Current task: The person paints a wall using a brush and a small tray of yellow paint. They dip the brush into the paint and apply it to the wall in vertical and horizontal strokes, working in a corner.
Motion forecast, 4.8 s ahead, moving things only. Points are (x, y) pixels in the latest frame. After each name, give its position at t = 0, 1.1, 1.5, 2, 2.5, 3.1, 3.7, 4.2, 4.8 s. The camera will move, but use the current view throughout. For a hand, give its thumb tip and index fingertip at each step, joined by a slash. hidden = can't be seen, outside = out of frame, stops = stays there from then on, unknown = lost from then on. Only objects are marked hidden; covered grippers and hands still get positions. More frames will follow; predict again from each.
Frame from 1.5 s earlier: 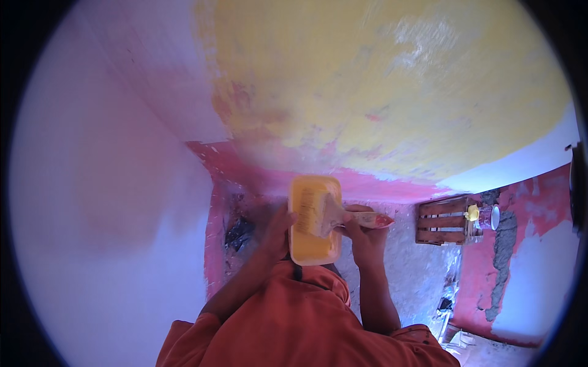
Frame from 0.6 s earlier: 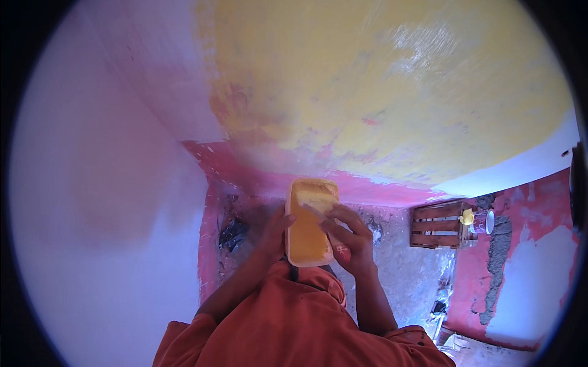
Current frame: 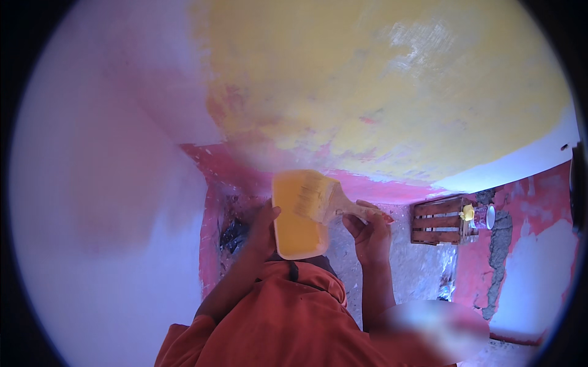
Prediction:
plastic tray of yellow paint: (300, 215) (307, 207) (312, 220) (295, 261) (276, 267) (254, 241) (247, 239) (245, 244) (250, 243)
wide paintbrush with red-tipped handle: (338, 205) (376, 207) (351, 207) (332, 192) (335, 193) (331, 198) (322, 203) (339, 200) (355, 199)
left hand: (277, 209)/(292, 199) (285, 201)/(300, 194) (290, 221)/(297, 210) (275, 272)/(281, 254) (255, 277)/(261, 260) (229, 241)/(243, 233) (222, 237)/(236, 228) (220, 243)/(234, 234) (223, 239)/(239, 234)
right hand: (370, 212)/(361, 204) (380, 234)/(373, 219) (353, 214)/(350, 217) (334, 200)/(329, 207) (335, 202)/(330, 207) (331, 206)/(324, 211) (321, 210)/(316, 213) (338, 210)/(333, 212) (355, 209)/(349, 210)

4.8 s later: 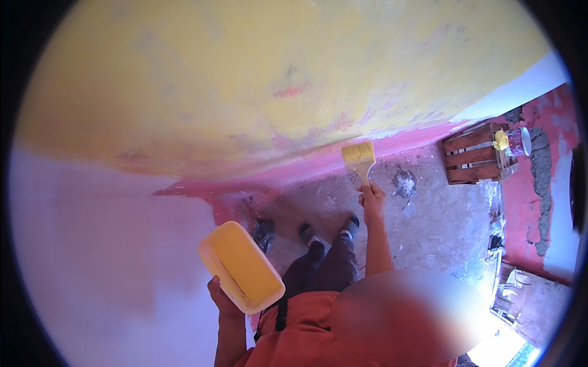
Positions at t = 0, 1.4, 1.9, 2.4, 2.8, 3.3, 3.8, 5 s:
plastic tray of yellow paint: (242, 267) (241, 275) (238, 279) (240, 280) (240, 278) (243, 275) (249, 273) (258, 267)
wide paintbrush with red-tipped handle: (362, 170) (343, 163) (329, 180) (322, 175) (342, 178) (352, 179) (355, 157) (374, 152)
left hand: (211, 274)/(229, 260) (212, 286)/(227, 269) (212, 290)/(225, 273) (214, 292)/(228, 274) (212, 290)/(227, 273) (215, 287)/(230, 269) (223, 283)/(237, 266) (230, 274)/(248, 258)
right hand: (365, 182)/(358, 185) (349, 178)/(342, 182) (329, 188)/(327, 195) (327, 192)/(324, 198) (342, 184)/(339, 185) (359, 189)/(355, 193) (365, 168)/(359, 170) (379, 162)/(371, 164)

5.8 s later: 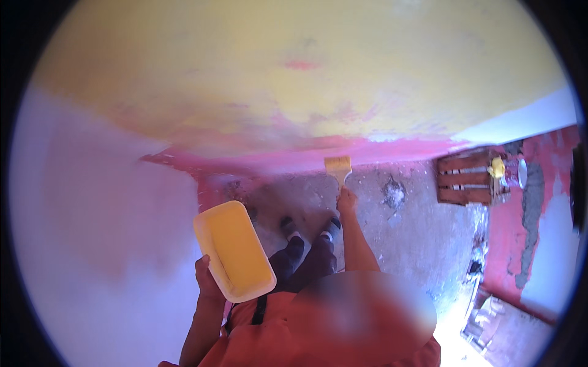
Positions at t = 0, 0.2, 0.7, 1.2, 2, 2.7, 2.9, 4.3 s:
plastic tray of yellow paint: (234, 251) (226, 257) (234, 242) (227, 252) (222, 251) (210, 262) (211, 263) (225, 250)
wide paintbrush with red-tipped handle: (340, 177) (332, 169) (385, 137) (330, 159) (333, 148) (303, 165) (304, 163) (326, 147)
left hand: (204, 255)/(225, 239) (196, 264)/(216, 248) (204, 247)/(225, 231) (198, 259)/(215, 242) (192, 258)/(210, 242) (183, 271)/(199, 255) (183, 273)/(200, 257) (196, 257)/(212, 238)
right hand: (342, 185)/(337, 192) (335, 174)/(329, 181) (396, 173)/(380, 165) (331, 175)/(326, 181) (343, 175)/(330, 181) (309, 174)/(305, 183) (310, 177)/(306, 187) (335, 174)/(325, 180)

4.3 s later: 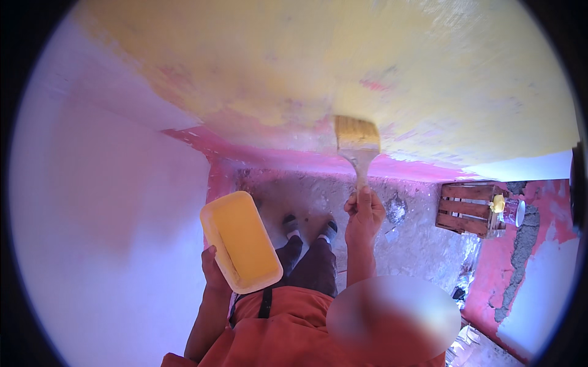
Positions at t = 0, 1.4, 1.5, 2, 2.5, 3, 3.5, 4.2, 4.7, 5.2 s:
plastic tray of yellow paint: (241, 242) (244, 246) (242, 247) (240, 251) (254, 240) (250, 246) (246, 250) (254, 241) (245, 242) (258, 235)
wide paintbrush with red-tipped handle: (360, 159) (373, 157) (365, 161) (354, 170) (413, 165) (352, 169) (347, 168) (364, 157) (338, 172) (378, 161)
left hand: (210, 246)/(228, 228) (212, 249)/(232, 233) (211, 250)/(231, 235) (210, 254)/(229, 240) (225, 243)/(245, 226) (218, 248)/(237, 235) (216, 252)/(235, 237) (221, 240)/(244, 227) (213, 247)/(232, 233) (225, 235)/(249, 223)
right hand: (364, 186)/(352, 190) (372, 175)/(361, 176) (363, 174)/(354, 176) (356, 178)/(351, 183) (415, 191)/(402, 187) (351, 181)/(345, 188) (351, 176)/(344, 184) (360, 172)/(349, 177) (334, 180)/(332, 188) (384, 187)/(369, 191)

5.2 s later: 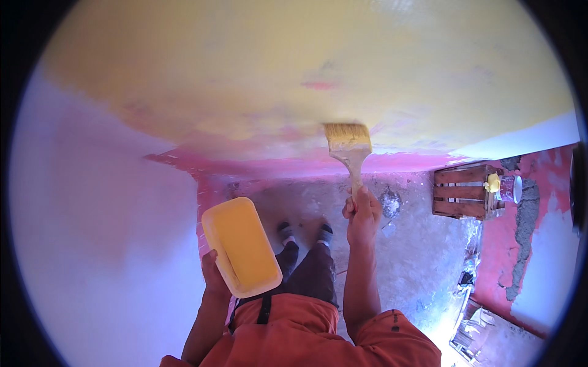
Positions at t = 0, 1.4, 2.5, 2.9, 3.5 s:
plastic tray of yellow paint: (242, 247) (302, 255) (307, 254) (346, 230) (350, 250)
wide paintbrush with red-tipped handle: (353, 160) (393, 162) (390, 163) (468, 216) (384, 257)
left hand: (210, 249)/(233, 236) (271, 265)/(288, 247) (280, 263)/(294, 245) (324, 232)/(335, 214) (332, 253)/(340, 225)
right hand: (362, 185)/(348, 191) (394, 184)/(384, 189) (400, 183)/(391, 188) (495, 248)/(492, 236) (398, 250)/(398, 246)

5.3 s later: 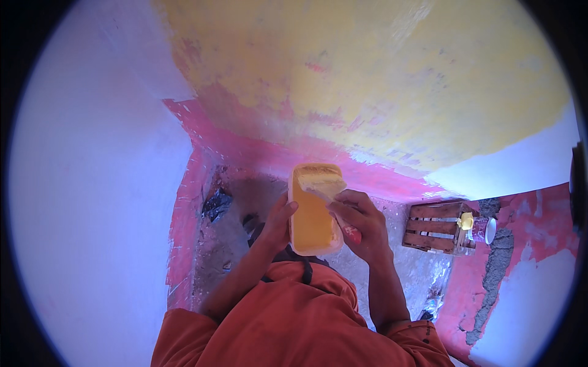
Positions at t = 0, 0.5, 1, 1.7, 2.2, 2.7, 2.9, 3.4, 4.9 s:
plastic tray of yellow paint: (316, 209) (318, 211) (319, 211) (310, 209) (225, 201) (158, 204) (151, 208) (150, 200) (150, 218)
wide paintbrush with red-tipped handle: (331, 199) (334, 200) (334, 199) (343, 184) (271, 130) (205, 138) (211, 135) (182, 92) (194, 113)
left hand: (295, 202)/(310, 188) (297, 203)/(311, 189) (299, 204)/(310, 191) (288, 202)/(301, 190) (199, 202)/(218, 187) (136, 207)/(155, 194) (130, 210)/(149, 198) (128, 201)/(149, 191) (130, 218)/(149, 209)
right hand: (335, 219)/(332, 206) (337, 220)/(335, 207) (339, 217)/(337, 204) (352, 197)/(355, 186) (291, 130)/(288, 126) (210, 149)/(204, 144) (214, 150)/(211, 146) (182, 120)/(171, 110) (199, 128)/(193, 119)

